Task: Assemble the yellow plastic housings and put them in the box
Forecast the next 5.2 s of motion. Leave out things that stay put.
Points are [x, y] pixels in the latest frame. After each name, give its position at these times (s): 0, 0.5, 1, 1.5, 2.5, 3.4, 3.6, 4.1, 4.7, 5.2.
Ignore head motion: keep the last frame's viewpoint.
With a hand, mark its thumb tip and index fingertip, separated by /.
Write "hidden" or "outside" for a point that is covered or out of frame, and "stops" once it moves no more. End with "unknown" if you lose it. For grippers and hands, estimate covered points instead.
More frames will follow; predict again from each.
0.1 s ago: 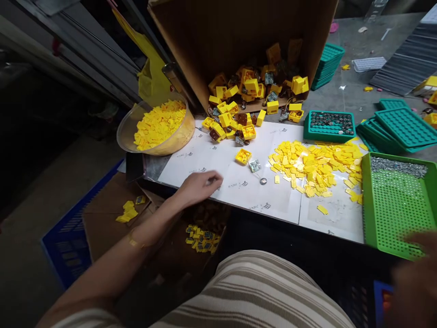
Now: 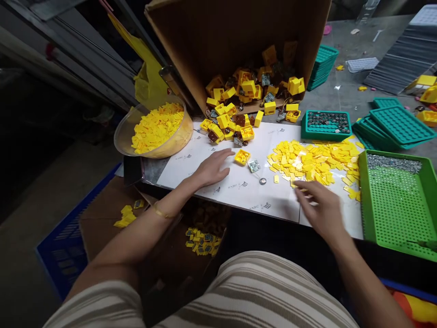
yellow plastic housing: [242, 158] [243, 163] [246, 169] [258, 185] [272, 193] [274, 199] [275, 207] [278, 205] [276, 193] [279, 196]
small circuit board: [253, 166] [253, 166] [253, 166] [265, 170] [281, 178] [292, 187] [289, 192] [289, 186] [280, 203] [281, 206]
small round speaker: [262, 181] [263, 184] [264, 187] [274, 183] hidden hidden [274, 211] [279, 208] [278, 197] [281, 198]
left hand: [229, 170]/[233, 154] [247, 170]/[248, 156] [256, 180]/[251, 172] [260, 176]/[267, 182] [273, 188]/[279, 185] [283, 206]/[281, 194] [286, 206]/[286, 204] [288, 201]/[289, 201] [276, 191]/[284, 185] [277, 204]/[288, 188]
right hand: [283, 187]/[283, 179] [266, 190]/[262, 186] [266, 189]/[263, 187] [273, 183]/[272, 182] [279, 197]/[276, 197] [292, 191]/[284, 185] [292, 192]/[284, 188] [291, 187]/[291, 177] [288, 206]/[281, 206] [290, 212]/[283, 209]

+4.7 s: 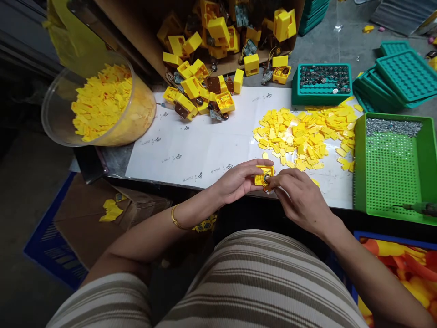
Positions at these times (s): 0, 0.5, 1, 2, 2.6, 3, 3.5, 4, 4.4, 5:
yellow plastic housing: [264, 175] [267, 178] [269, 178] [273, 199] [270, 201] [269, 182] [271, 175] [275, 178] [274, 180] [273, 184]
small circuit board: [269, 187] [270, 192] [266, 195] [295, 179] [291, 178] [285, 170] [270, 185] [273, 187] [272, 187] [270, 194]
small round speaker: [267, 179] [270, 180] [274, 181] [274, 204] [270, 206] [272, 185] [275, 177] [279, 181] [279, 183] [277, 186]
left hand: [264, 173]/[273, 165] [265, 188]/[277, 169] [267, 187]/[278, 168] [287, 192]/[288, 192] [287, 193]/[287, 196] [275, 174]/[281, 171] [274, 167]/[281, 164] [273, 177]/[283, 166] [271, 187]/[286, 169] [269, 173]/[283, 170]
right hand: [277, 189]/[270, 189] [280, 196]/[272, 194] [276, 200]/[269, 197] [304, 179]/[299, 177] [294, 179]/[291, 171] [288, 179]/[289, 169] [280, 191]/[269, 194] [286, 194]/[274, 190] [284, 200]/[269, 194] [283, 205]/[273, 202]

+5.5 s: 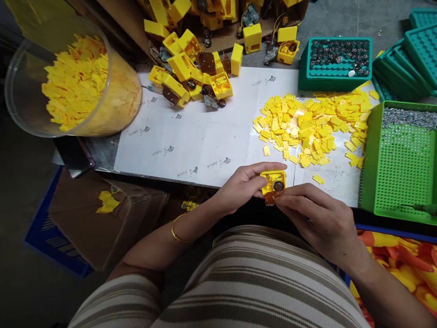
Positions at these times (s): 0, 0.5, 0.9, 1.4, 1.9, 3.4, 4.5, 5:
grey electric screwdriver: [431, 210] [431, 210] [431, 210] [431, 210] hidden outside hidden outside
yellow plastic housing: [273, 182] [276, 184] [277, 184] [275, 186] [311, 181] [338, 181] [346, 180] [344, 174]
small circuit board: [270, 198] [272, 192] [276, 188] [275, 187] [311, 181] [338, 181] [346, 181] [344, 174]
left hand: [270, 182]/[286, 168] [271, 185]/[289, 173] [280, 190]/[290, 174] [280, 187]/[288, 173] [317, 177]/[314, 166] [349, 176]/[339, 166] [362, 179]/[355, 171] [352, 173]/[349, 166]
right hand: [284, 208]/[275, 205] [285, 198]/[275, 191] [286, 188]/[283, 187] [284, 184]/[280, 184] unknown

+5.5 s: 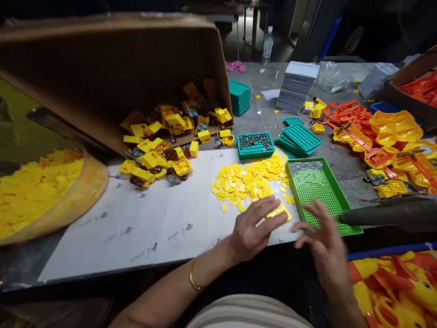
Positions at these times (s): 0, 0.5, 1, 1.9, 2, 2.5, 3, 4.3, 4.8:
yellow plastic housing: [278, 213] [245, 193] [243, 193] [230, 181] [228, 179] [225, 178] [229, 179] [225, 178] [230, 181]
button cell batteries: hidden hidden hidden [256, 144] [251, 147] [232, 177] [232, 176] hidden hidden
left hand: [270, 225]/[286, 217] [248, 194]/[252, 188] [245, 193]/[246, 186] [234, 180]/[235, 177] [232, 180]/[231, 174] [228, 177]/[229, 171] [229, 178]/[231, 173] [228, 176]/[231, 172] [232, 180]/[236, 175]
right hand: [305, 227]/[305, 201] [248, 186]/[246, 167] [263, 151]/[260, 154] [256, 146]/[255, 146] [248, 151]/[250, 152] [233, 176]/[234, 178] [234, 169]/[236, 170] [234, 178]/[236, 182] [233, 183]/[230, 176]

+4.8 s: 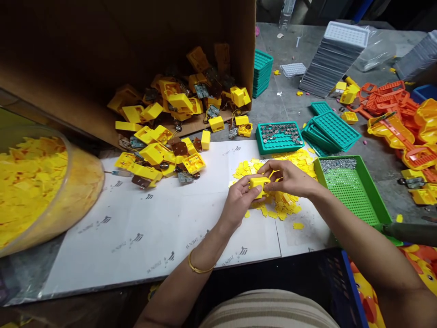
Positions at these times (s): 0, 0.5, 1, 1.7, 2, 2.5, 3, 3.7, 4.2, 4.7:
yellow plastic housing: [259, 185] [252, 177] [256, 180] [244, 175] [247, 176] [271, 189] [267, 189] [270, 194] [269, 191] [269, 196]
button cell batteries: hidden [256, 173] [259, 175] [242, 172] [245, 173] [267, 185] hidden hidden hidden hidden
flat yellow battery cover: hidden hidden hidden [266, 188] [267, 181] [279, 184] [268, 186] [270, 191] [269, 188] [271, 195]
left hand: [265, 185]/[265, 176] [250, 174]/[253, 167] [256, 179]/[256, 170] [249, 177]/[244, 169] [253, 179]/[249, 168] [264, 187]/[267, 179] [265, 186]/[265, 180] [267, 185]/[269, 183] [267, 186]/[266, 180] [274, 190]/[272, 187]
right hand: [263, 187]/[257, 177] [259, 187]/[255, 183] [263, 187]/[259, 187] [266, 194]/[263, 192] [269, 185]/[266, 186] [281, 190]/[278, 182] [271, 185]/[270, 186] [274, 192]/[269, 190] [274, 189]/[272, 185] outside

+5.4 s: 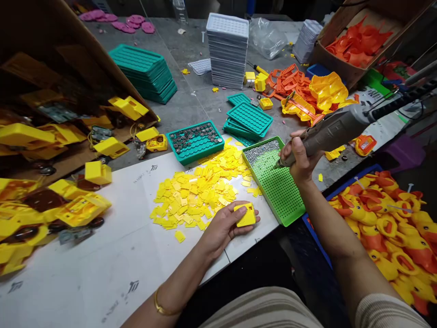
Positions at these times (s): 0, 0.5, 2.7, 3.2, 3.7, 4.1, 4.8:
grey electric screwdriver: [329, 133] [315, 128] hidden hidden hidden [298, 215] hidden
yellow plastic housing: [245, 215] [241, 211] outside hidden hidden hidden hidden
yellow housing with wired board: [81, 210] [81, 210] [81, 210] [82, 213] [110, 234] [164, 271] [163, 222]
yellow housing with wired board: hidden hidden [20, 240] outside [41, 231] [88, 263] [117, 294]
left hand: [250, 207]/[251, 206] [243, 205]/[246, 202] outside [81, 236]/[56, 221] outside/[37, 238] outside/[96, 280] outside/[133, 292]
right hand: [294, 136]/[292, 137] [279, 136]/[280, 139] unknown

